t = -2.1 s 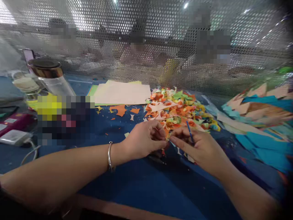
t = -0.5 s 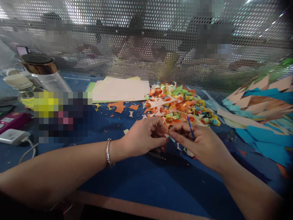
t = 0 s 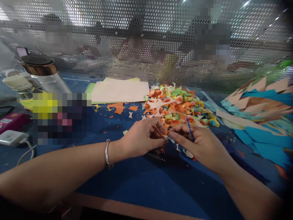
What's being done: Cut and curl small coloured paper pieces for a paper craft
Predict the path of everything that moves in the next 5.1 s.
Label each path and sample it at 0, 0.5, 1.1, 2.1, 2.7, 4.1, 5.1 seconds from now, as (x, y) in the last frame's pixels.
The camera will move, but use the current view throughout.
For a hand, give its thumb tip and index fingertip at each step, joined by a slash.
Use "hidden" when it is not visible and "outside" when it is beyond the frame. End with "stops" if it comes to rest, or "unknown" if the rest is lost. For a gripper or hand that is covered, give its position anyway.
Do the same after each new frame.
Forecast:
thin blue curling tool: (190, 131) (192, 132) (195, 134) (197, 131) (199, 131) (195, 132) (195, 135)
small orange paper piece: (164, 135) (165, 137) (166, 136) (168, 133) (169, 132) (166, 137) (166, 138)
left hand: (168, 145)/(163, 136) (169, 146)/(162, 137) (177, 147)/(162, 135) (173, 140)/(164, 133) (173, 139)/(165, 134) (171, 147)/(168, 141) (168, 148)/(167, 140)
right hand: (168, 133)/(169, 141) (169, 133)/(172, 142) (172, 133)/(172, 138) (171, 130)/(171, 136) (173, 130)/(173, 136) (171, 133)/(171, 137) (169, 134)/(173, 142)

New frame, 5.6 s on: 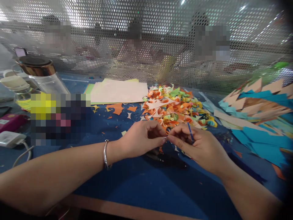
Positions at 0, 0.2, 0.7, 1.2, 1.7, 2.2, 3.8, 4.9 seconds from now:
thin blue curling tool: (191, 134) (191, 135) (191, 134) (194, 135) (194, 135) (176, 138) hidden (181, 142)
left hand: (169, 143)/(164, 140) (169, 142)/(163, 138) (169, 144)/(164, 135) (171, 144)/(162, 132) (169, 144)/(163, 133) (169, 138)/(164, 133) (169, 143)/(165, 141) (163, 141)/(162, 132)
right hand: (167, 136)/(170, 142) (166, 136)/(169, 143) (167, 136)/(169, 142) (168, 137)/(170, 142) (168, 137)/(170, 142) (161, 140)/(167, 146) unknown

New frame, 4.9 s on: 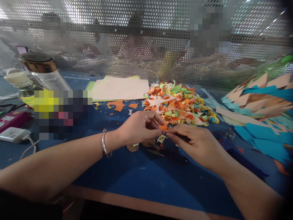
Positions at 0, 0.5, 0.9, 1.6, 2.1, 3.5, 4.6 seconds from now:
small orange paper piece: (163, 128) (163, 127) (163, 129) (163, 129) (163, 129) (158, 126) (160, 126)
left hand: (164, 136)/(162, 127) (165, 132)/(161, 125) (165, 135)/(158, 129) (163, 136)/(156, 128) (162, 136)/(156, 128) (158, 126)/(152, 116) (161, 131)/(155, 116)
right hand: (168, 133)/(166, 138) (168, 133)/(166, 138) (167, 135)/(165, 137) (167, 135)/(166, 140) (167, 135)/(166, 141) (171, 131)/(171, 136) (172, 131)/(172, 135)

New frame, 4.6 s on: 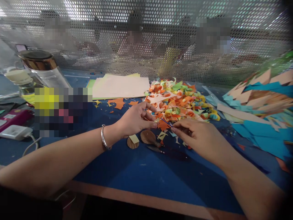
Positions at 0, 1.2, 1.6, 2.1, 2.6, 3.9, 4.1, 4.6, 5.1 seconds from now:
thin blue curling tool: (181, 130) (184, 117) (185, 115) (191, 116) (218, 114) (224, 117) (224, 117) (223, 117) (217, 117)
left hand: (161, 128)/(155, 114) (160, 122)/(157, 118) (159, 122)/(157, 119) (158, 122)/(158, 119) (158, 121)/(158, 118) (159, 123)/(161, 120) (159, 123)/(161, 120) (159, 122)/(158, 120) (158, 122)/(158, 119)
right hand: (172, 128)/(173, 132) (182, 121)/(183, 124) (179, 122)/(182, 125) (182, 122)/(185, 127) (194, 118)/(193, 120) (196, 118)/(194, 119) (194, 119)/(193, 119) (194, 120)/(193, 119) (192, 119)/(191, 121)

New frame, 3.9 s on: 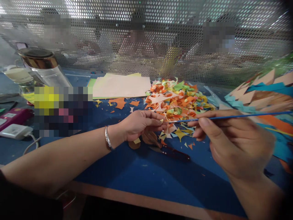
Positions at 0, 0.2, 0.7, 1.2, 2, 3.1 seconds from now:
thin blue curling tool: (229, 117) (228, 118) (227, 118) (221, 118) (222, 120) (221, 123)
left hand: (160, 123)/(162, 120) (160, 123)/(163, 120) (161, 122)/(160, 120) (160, 122)/(160, 119) (164, 122)/(159, 120) (165, 122)/(157, 118)
right hand: (199, 119)/(197, 119) (198, 120)/(196, 119) (197, 120)/(196, 120) (195, 119)/(194, 121) (195, 122)/(193, 120) (193, 123)/(190, 121)

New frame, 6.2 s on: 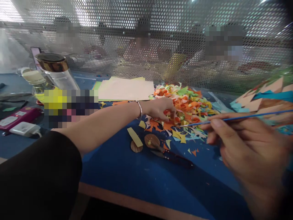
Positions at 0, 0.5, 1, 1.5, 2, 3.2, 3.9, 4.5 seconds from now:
thin blue curling tool: (235, 119) (200, 125) (200, 125) (201, 126) (200, 127) (197, 127) (203, 125) (205, 119)
left hand: (167, 121)/(171, 121) (173, 114)/(179, 116) (174, 115)/(178, 118) (176, 117)/(178, 121) (176, 119)/(178, 122) (199, 100)/(192, 100) (201, 111)/(196, 112) (195, 106)/(191, 108)
right hand: (211, 119)/(209, 122) (187, 131)/(189, 138) (186, 132)/(187, 137) (189, 130)/(196, 145) (189, 130)/(194, 145) (178, 132)/(180, 144) (185, 128)/(187, 136) (187, 124)/(192, 132)

